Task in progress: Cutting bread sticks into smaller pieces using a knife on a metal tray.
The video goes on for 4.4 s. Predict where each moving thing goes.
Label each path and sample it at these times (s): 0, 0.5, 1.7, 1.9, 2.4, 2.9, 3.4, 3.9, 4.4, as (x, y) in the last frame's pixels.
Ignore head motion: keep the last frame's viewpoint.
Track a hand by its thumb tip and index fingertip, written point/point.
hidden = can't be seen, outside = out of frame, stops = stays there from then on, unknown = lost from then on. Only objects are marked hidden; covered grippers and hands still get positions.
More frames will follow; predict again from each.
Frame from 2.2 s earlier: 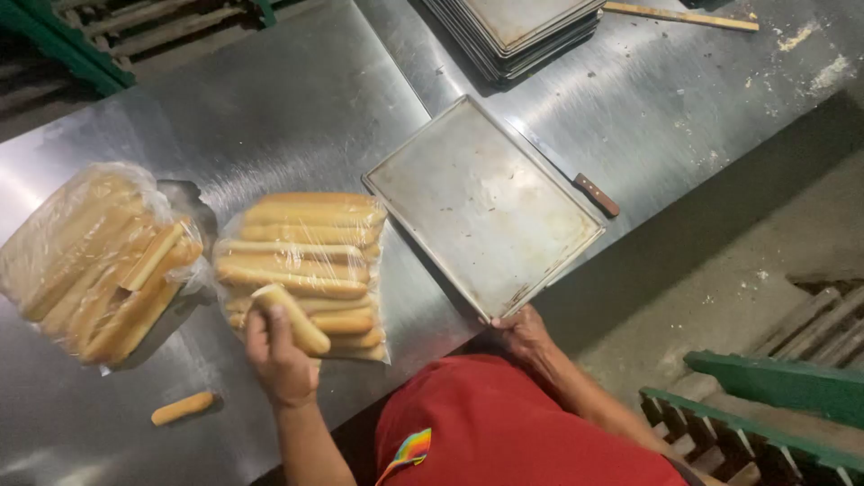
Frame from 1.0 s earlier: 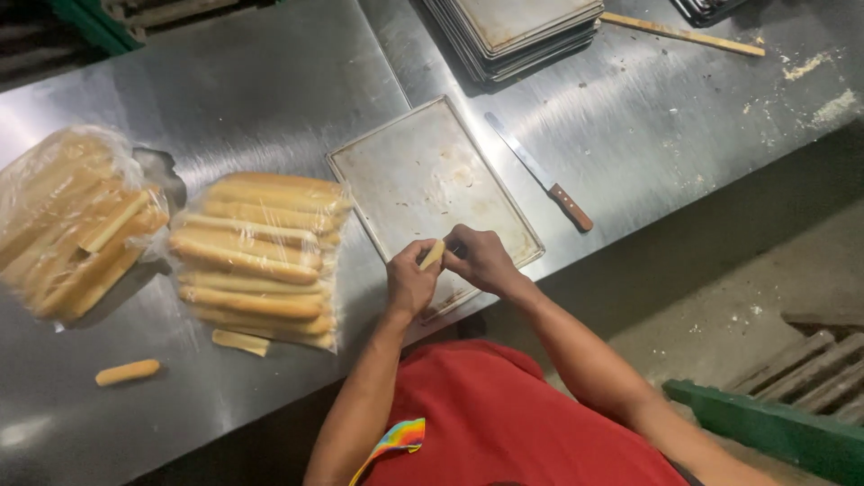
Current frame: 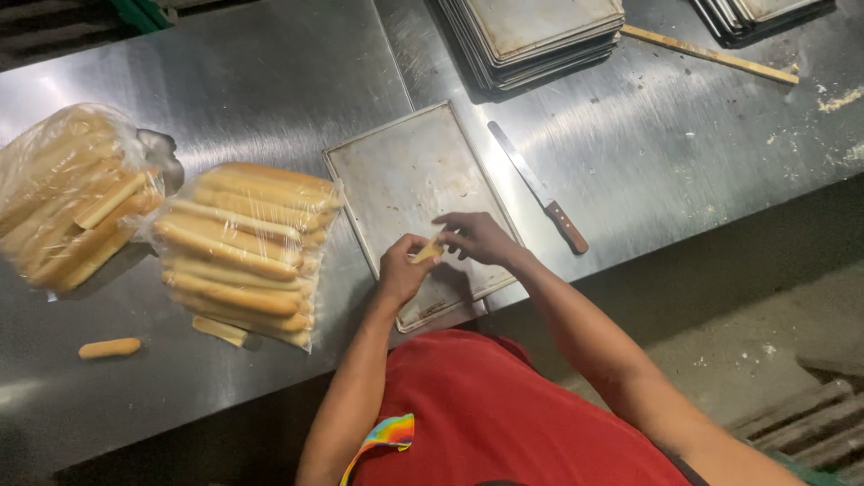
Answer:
short bread stick piece: (428, 251) (430, 252) (421, 265) (407, 267) (420, 267) (423, 257) (418, 264) (421, 251) (426, 243)
left hand: (436, 255)/(425, 242) (440, 256)/(434, 247) (428, 254)/(429, 245) (418, 249)/(423, 247) (435, 266)/(430, 251) (433, 256)/(430, 245) (423, 256)/(412, 243) (421, 243)/(414, 236) (434, 244)/(430, 239)
right hand: (441, 235)/(439, 226) (442, 245)/(447, 242) (443, 241)/(438, 238) (446, 238)/(438, 233) (436, 250)/(431, 238) (434, 249)/(438, 247) (432, 244)/(425, 228) (443, 233)/(439, 226) (432, 242)/(431, 237)

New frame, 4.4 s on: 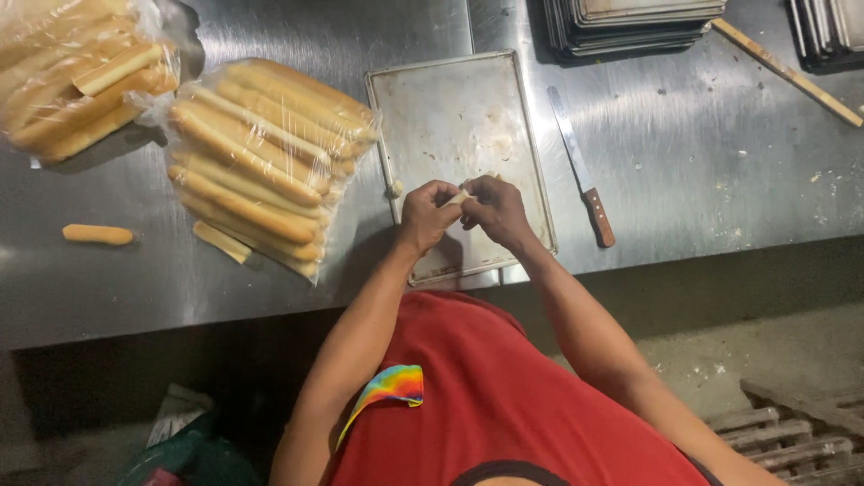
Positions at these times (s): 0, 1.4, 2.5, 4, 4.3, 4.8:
left hand: (465, 203)/(461, 196) (457, 205)/(452, 193) (459, 209)/(456, 196) (466, 214)/(463, 209) (452, 206)/(453, 195) (445, 208)/(439, 198)
right hand: (463, 201)/(463, 195) (463, 203)/(460, 183) (464, 207)/(466, 199) (470, 214)/(469, 205) (480, 198)/(480, 191) (498, 253)/(503, 237)

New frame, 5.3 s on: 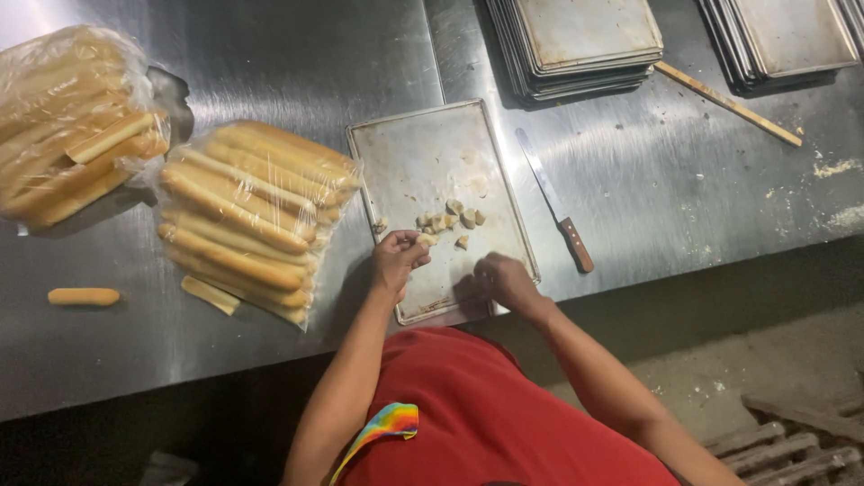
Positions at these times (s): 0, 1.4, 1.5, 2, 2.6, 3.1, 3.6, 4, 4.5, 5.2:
metal baking tray: (441, 209) (441, 209) (441, 209) (441, 209) (441, 209) (441, 209) (441, 209) (441, 209) (476, 202) (482, 194)
clear bag of bread sticks: (252, 217) (259, 224) (274, 223) (289, 219) (308, 214) (292, 218) (182, 226) (190, 210) (185, 205) (185, 205)
left hand: (425, 246)/(417, 234) (193, 251)/(184, 242) (208, 245)/(193, 229) (250, 238)/(241, 204) (257, 238)/(251, 222) (296, 234)/(222, 208) (167, 247)/(103, 206) (223, 234)/(215, 225) (432, 263)/(426, 266) (428, 240)/(423, 244)
right hand: (478, 278)/(478, 275) (230, 246)/(205, 224) (226, 251)/(185, 233) (273, 241)/(256, 243) (414, 182)/(407, 185) (339, 209)/(373, 170) (272, 265)/(281, 219) (524, 267)/(539, 255) (549, 261)/(561, 261) (569, 247)/(579, 231)

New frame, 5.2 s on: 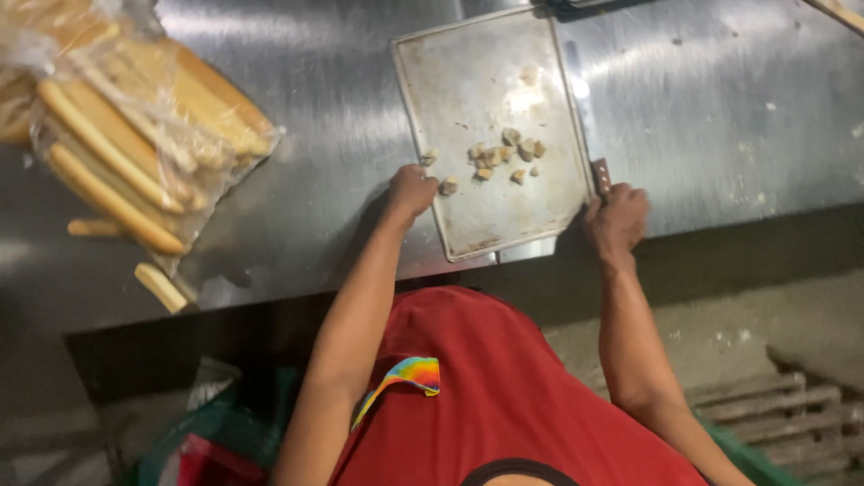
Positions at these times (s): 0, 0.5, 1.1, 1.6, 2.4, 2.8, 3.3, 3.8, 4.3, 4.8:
metal baking tray: (493, 131) (489, 132) (493, 160) stops
wooden-handled bread knife: (590, 135) (582, 138) (597, 167) (597, 167) (597, 167) (597, 167) (594, 172) (607, 169) (479, 225) (219, 246)
clear bag of bread sticks: (151, 142) (151, 142) (156, 163) (164, 151) (142, 123) (93, 107) (91, 132) stops
pair of long bread sticks: hidden hidden hidden (78, 163) (338, 183) (341, 215) (341, 215) (341, 215) (341, 215) (347, 193)
pale half bread stick: (161, 288) (161, 288) (168, 286) (132, 274) stops
left hand: (431, 182)/(427, 186) (282, 262)/(276, 248) (203, 285)/(177, 286) (196, 255)/(180, 246) (223, 182)/(244, 155) (213, 216)/(209, 185) (297, 250)/(286, 232) (330, 250)/(323, 230) (377, 244)/(376, 219) (261, 248)/(252, 238)
right hand: (595, 199)/(610, 180) (587, 194)/(610, 180) (267, 196)/(257, 160) (167, 178)/(182, 125) (392, 199)/(413, 172) (492, 182)/(504, 155) (616, 211)/(626, 203) (613, 210)/(627, 210) (492, 229)/(500, 202) (356, 201)/(375, 157)

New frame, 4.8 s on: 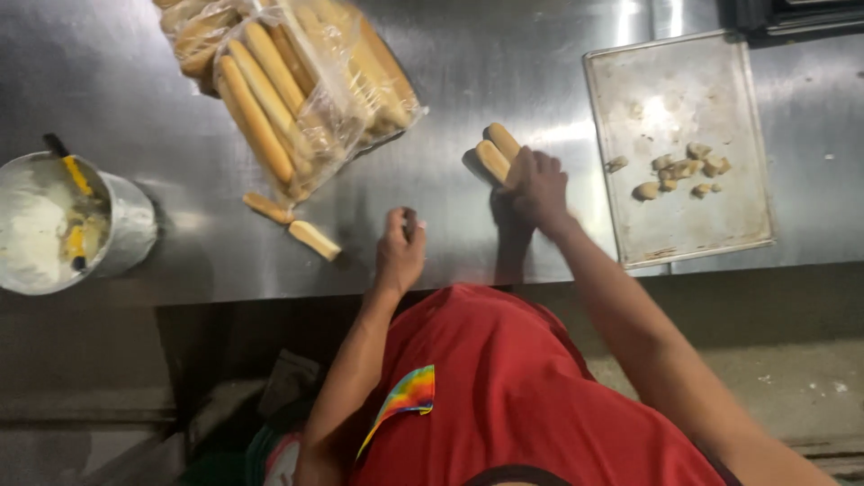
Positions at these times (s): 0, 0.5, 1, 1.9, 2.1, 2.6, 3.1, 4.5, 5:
wooden-handled bread knife: (410, 209) (441, 192) (458, 187) (464, 178) (459, 183) (476, 172) (471, 198) (472, 224) (480, 216)
pair of long bread sticks: (520, 173) (537, 174) (538, 163) (530, 170) (532, 167) (533, 169) (533, 172) (533, 206) (530, 203)
left hand: (421, 223)/(410, 214) (446, 236)/(440, 220) (461, 234)/(449, 207) (463, 240)/(455, 200) (461, 243)/(451, 204) (470, 245)/(465, 200) (462, 272)/(459, 228) (472, 283)/(462, 244) (488, 269)/(475, 230)
right hand: (502, 190)/(529, 146) (508, 191)/(517, 141) (497, 175)/(501, 140) (491, 176)/(492, 143) (492, 182)/(489, 148) (495, 176)/(493, 142) (489, 180)/(493, 145) (489, 211)/(487, 182) (496, 208)/(496, 173)

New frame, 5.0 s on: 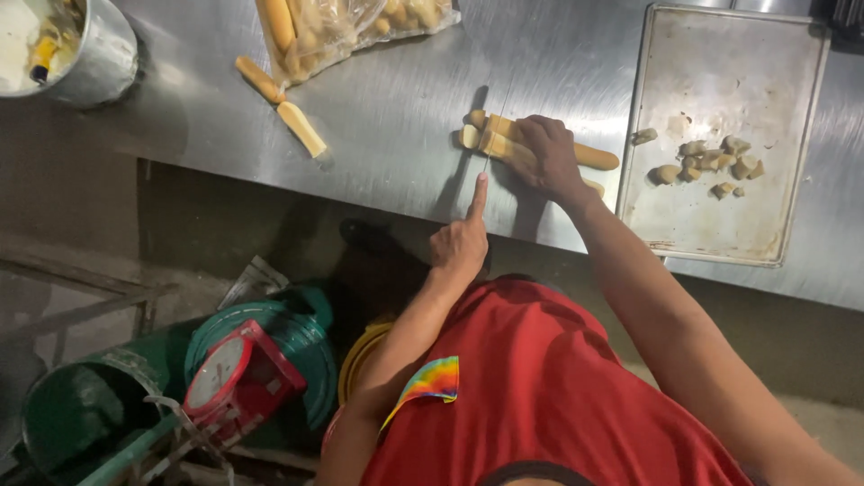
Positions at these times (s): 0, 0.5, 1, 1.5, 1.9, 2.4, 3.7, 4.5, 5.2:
wooden-handled bread knife: (489, 153) (484, 168) (467, 180) (487, 159) (481, 176) (489, 155) (484, 163) (491, 171) (476, 177)
left hand: (482, 222)/(479, 176) (472, 239)/(473, 191) (464, 252)/(456, 210) (472, 230)/(476, 181) (472, 243)/(469, 203) (470, 227)/(475, 180) (473, 232)/(474, 187) (473, 243)/(478, 194) (470, 246)/(465, 206)
right hand: (508, 159)/(519, 120) (509, 159)/(521, 125) (511, 152)/(523, 122) (513, 157)/(527, 116) (510, 157)/(523, 118) (513, 158)/(524, 121) (523, 172)/(537, 122) stops

